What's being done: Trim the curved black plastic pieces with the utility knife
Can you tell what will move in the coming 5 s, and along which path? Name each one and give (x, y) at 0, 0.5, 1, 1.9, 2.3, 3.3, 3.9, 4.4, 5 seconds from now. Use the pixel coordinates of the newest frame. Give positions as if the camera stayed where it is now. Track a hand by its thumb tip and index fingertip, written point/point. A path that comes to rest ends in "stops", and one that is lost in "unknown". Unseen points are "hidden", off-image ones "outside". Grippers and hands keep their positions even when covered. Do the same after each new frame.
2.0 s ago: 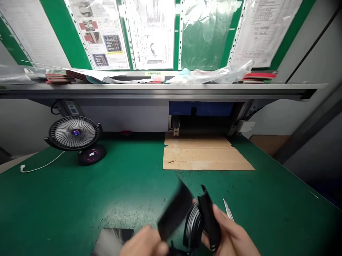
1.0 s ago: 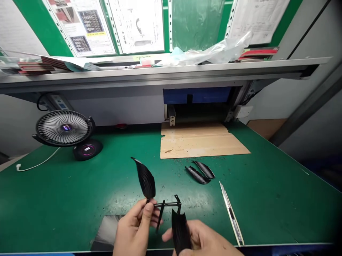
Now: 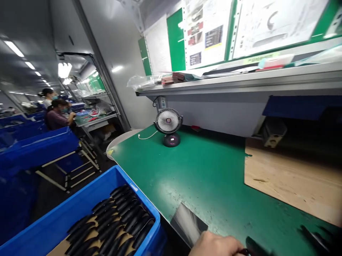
curved black plastic piece: (256, 248) (231, 235) (211, 225) (227, 243) (228, 247) (234, 241) (233, 198) (231, 205) (231, 205)
curved black plastic piece: hidden hidden (263, 231) (279, 243) (279, 243) (279, 243) (281, 249) (241, 240) (253, 250)
left hand: outside (165, 182)/(166, 184) (221, 243)/(212, 204) (230, 211)/(233, 214) (227, 206)/(233, 218) (236, 212)/(244, 225) (246, 191)/(245, 196) (225, 200)/(233, 208) (228, 203)/(241, 222)

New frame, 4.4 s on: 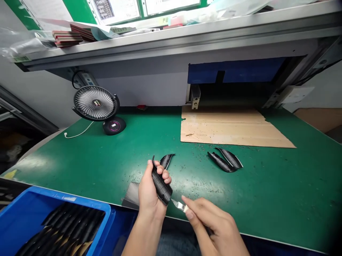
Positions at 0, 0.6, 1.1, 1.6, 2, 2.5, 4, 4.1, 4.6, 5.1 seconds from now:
curved black plastic piece: (161, 186) (159, 189) (163, 187) (154, 161) (157, 160) stops
curved black plastic piece: (221, 162) (221, 162) (221, 162) (219, 160) (194, 194) (167, 184) (165, 187) (170, 190) (213, 167) (213, 167)
curved black plastic piece: (230, 158) (230, 158) (230, 158) (230, 158) (230, 158) (230, 158) (230, 158) (230, 158) (229, 154) (188, 184)
utility knife: (187, 210) (185, 212) (199, 207) (222, 173) (211, 211) (197, 207) (215, 206) (207, 201) (246, 173) (210, 201)
left hand: (153, 162)/(157, 165) (147, 163)/(156, 173) (154, 163)/(159, 169) (155, 146)/(155, 149) (186, 163)/(191, 176) (147, 165)/(148, 183) (148, 169)/(150, 186) (155, 167)/(157, 186) (194, 174)/(183, 165) (170, 155)/(173, 164)
right hand: (192, 213)/(181, 197) (185, 211)/(177, 210) (181, 200)/(182, 193) (220, 173)/(217, 172) (221, 198)/(195, 195) (196, 206)/(185, 194) (204, 201)/(204, 189) (198, 194)/(196, 187) (236, 166)/(236, 169) (205, 197)/(201, 181)

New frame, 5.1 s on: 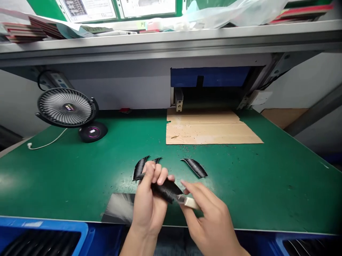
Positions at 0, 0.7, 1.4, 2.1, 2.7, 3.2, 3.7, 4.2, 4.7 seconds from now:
curved black plastic piece: (140, 168) (140, 168) (140, 168) (140, 168) (168, 197) (120, 200) (123, 222) (124, 212) (116, 202)
curved black plastic piece: (167, 190) (150, 200) (152, 194) (196, 168) stops
utility knife: (191, 203) (184, 215) (198, 205) (215, 184) (227, 188) stops
left hand: (149, 162)/(153, 170) (129, 173)/(128, 200) (135, 170)/(133, 190) (147, 180)/(140, 174) (151, 203)/(156, 206) (75, 197)/(81, 196) (56, 216)/(67, 208) (54, 222)/(66, 211) (56, 220)/(68, 209)
right hand: (186, 200)/(182, 184) (174, 208)/(165, 208) (182, 201)/(182, 188) (208, 179)/(210, 171) (179, 211)/(173, 189) (134, 203)/(131, 194) (137, 218)/(123, 208) (128, 216)/(124, 203) (129, 211)/(129, 197)

